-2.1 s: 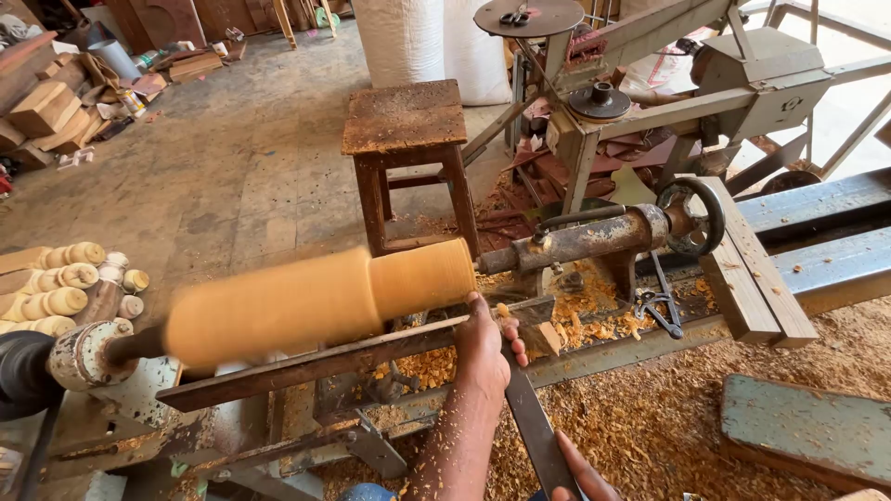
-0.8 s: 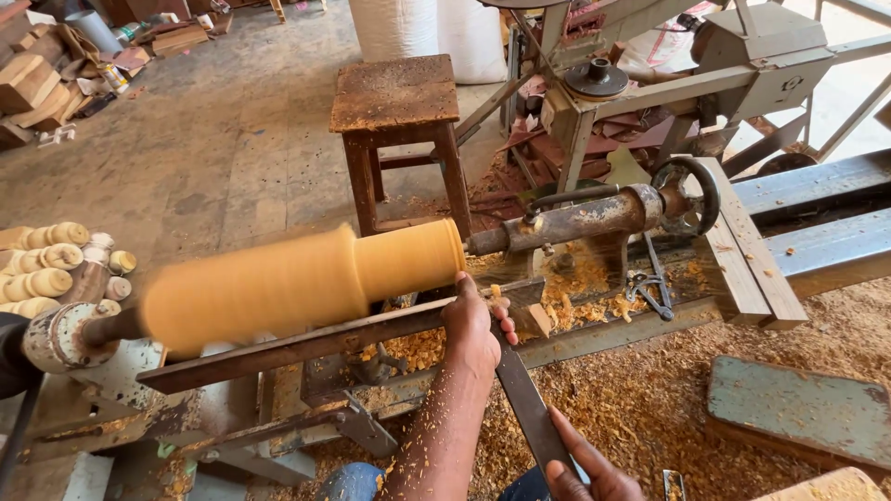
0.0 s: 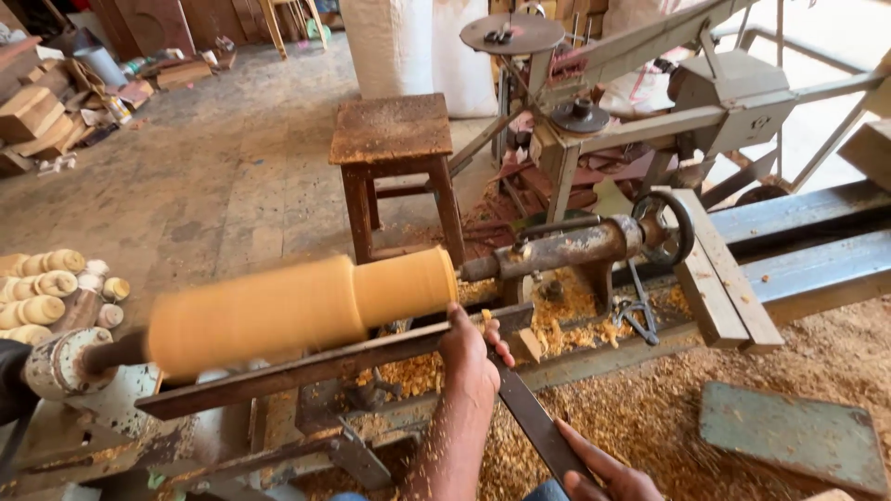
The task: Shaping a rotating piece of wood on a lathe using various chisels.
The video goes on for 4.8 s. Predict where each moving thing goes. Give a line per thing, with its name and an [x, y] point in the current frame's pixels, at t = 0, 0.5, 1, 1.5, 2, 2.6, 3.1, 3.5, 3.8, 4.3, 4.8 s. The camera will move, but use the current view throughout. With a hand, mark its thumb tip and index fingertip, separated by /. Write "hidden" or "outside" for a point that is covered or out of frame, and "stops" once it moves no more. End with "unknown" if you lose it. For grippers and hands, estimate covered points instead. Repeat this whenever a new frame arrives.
long flat dark steel chisel: [530, 417] [531, 417] [528, 422] [503, 422] [531, 413] [534, 417] [538, 421] [539, 416] [533, 416] [520, 428] [542, 402]

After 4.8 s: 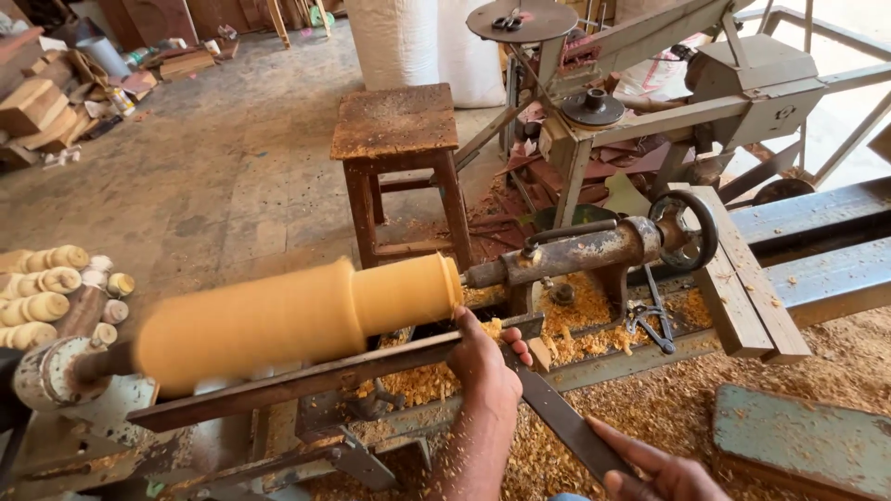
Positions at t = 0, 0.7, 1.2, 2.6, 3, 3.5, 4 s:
long flat dark steel chisel: [558, 417] [563, 420] [568, 422] [549, 423] [544, 430] [560, 431] [529, 432]
right hand: [605, 466]/[598, 425] [633, 482]/[616, 426] [602, 473]/[593, 420] [600, 477]/[598, 423] [604, 490]/[597, 434] [601, 489]/[595, 435] [606, 495]/[595, 442]

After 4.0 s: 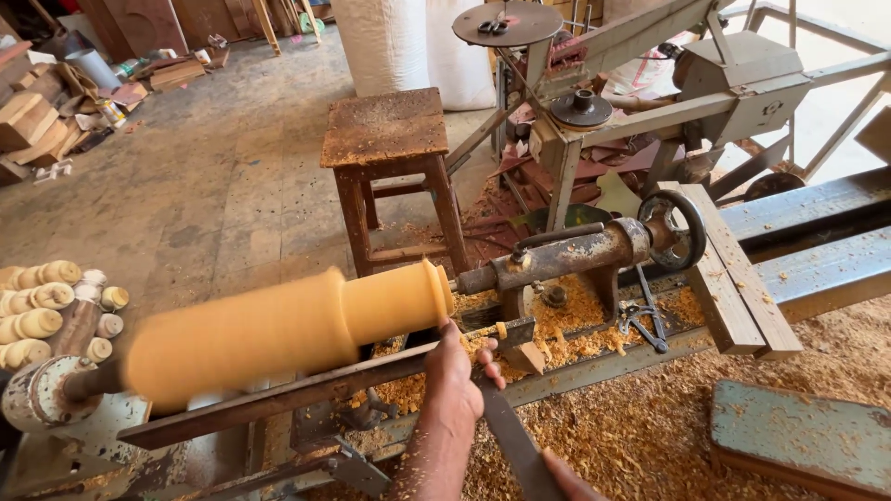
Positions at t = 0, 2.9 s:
long flat dark steel chisel: [510, 433] [531, 424]

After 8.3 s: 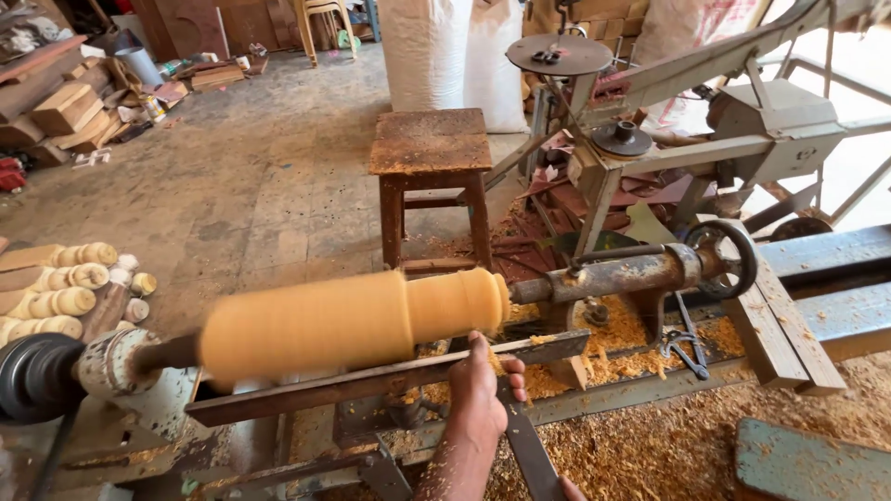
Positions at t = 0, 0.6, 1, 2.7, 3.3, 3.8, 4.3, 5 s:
long flat dark steel chisel: [523, 438] [539, 449] [547, 450] outside outside outside outside hidden
left hand: [473, 334]/[493, 347] [485, 335]/[501, 347] [474, 338]/[491, 349] outside outside outside outside outside

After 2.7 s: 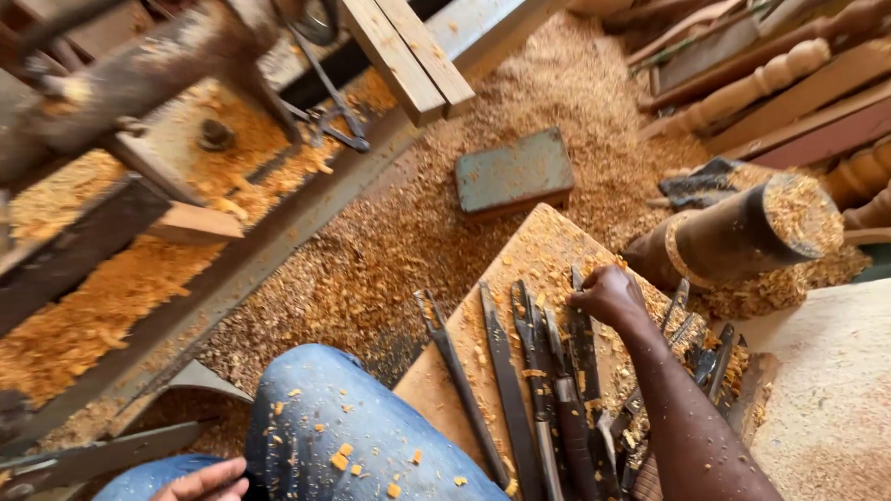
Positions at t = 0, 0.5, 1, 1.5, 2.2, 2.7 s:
flat pointed steel chisel: [585, 355] [565, 341] [562, 343] [612, 375] [255, 303] [56, 379]
left hand: [235, 493]/[238, 469] [291, 423]/[293, 403] [268, 437]/[268, 416] [205, 498]/[206, 479] [170, 337]/[207, 328] outside
right hand: [570, 303]/[583, 295] [549, 288]/[566, 279] [543, 278]/[558, 281] [641, 279]/[640, 272] [404, 226]/[395, 193] unknown

